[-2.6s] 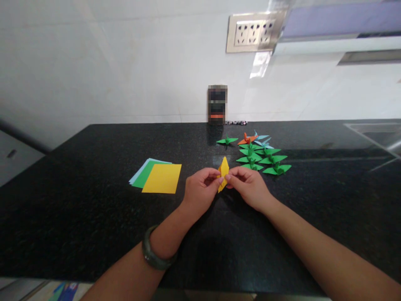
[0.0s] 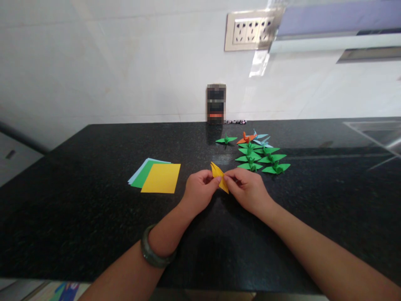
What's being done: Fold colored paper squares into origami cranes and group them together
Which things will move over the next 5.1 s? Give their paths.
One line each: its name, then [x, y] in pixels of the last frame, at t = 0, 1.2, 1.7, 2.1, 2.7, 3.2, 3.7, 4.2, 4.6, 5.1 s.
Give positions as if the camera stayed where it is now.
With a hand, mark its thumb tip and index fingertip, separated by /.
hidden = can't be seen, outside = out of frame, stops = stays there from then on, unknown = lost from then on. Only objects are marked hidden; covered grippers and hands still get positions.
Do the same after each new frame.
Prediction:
partly folded yellow paper crane: [219, 176] [218, 172] [215, 168] [217, 170] [219, 170] [219, 171] [222, 172] [223, 176] stops
left hand: [222, 178]/[218, 185] [221, 179]/[222, 184] [219, 173]/[221, 175] [218, 173]/[220, 177] [218, 173]/[221, 178] [218, 176]/[221, 181] [223, 177]/[224, 171] [222, 180]/[224, 174] [225, 181]/[227, 175] [231, 186]/[229, 178]
right hand: [226, 178]/[223, 181] [223, 181]/[221, 185] [222, 184]/[214, 179] [226, 179]/[226, 175] [225, 178]/[224, 175] [227, 177]/[220, 177] [227, 175]/[226, 181] [221, 175]/[226, 181] [220, 177]/[229, 184] [222, 175]/[229, 185]

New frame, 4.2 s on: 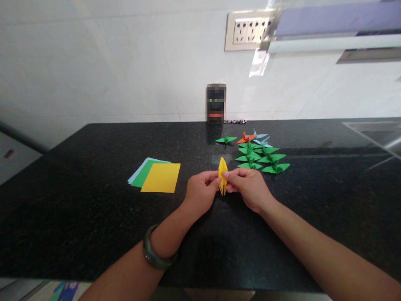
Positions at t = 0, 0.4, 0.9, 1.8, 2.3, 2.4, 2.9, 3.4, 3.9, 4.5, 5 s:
left hand: [222, 179]/[224, 174] [225, 181]/[226, 174] [231, 185]/[229, 177] [223, 176]/[222, 178] [224, 175]/[222, 180] [223, 175]/[221, 181] [231, 187]/[229, 190] [224, 181]/[227, 183] [225, 179]/[229, 183] [222, 174]/[224, 175] [223, 175]/[220, 175]
right hand: [221, 174]/[225, 180] [220, 176]/[229, 184] [222, 174]/[229, 184] [220, 184]/[223, 188] [220, 186]/[226, 192] [220, 186]/[225, 192] [225, 174]/[232, 185] [225, 174]/[229, 172] [230, 179]/[222, 182] [221, 185]/[217, 187] [223, 178]/[225, 178]

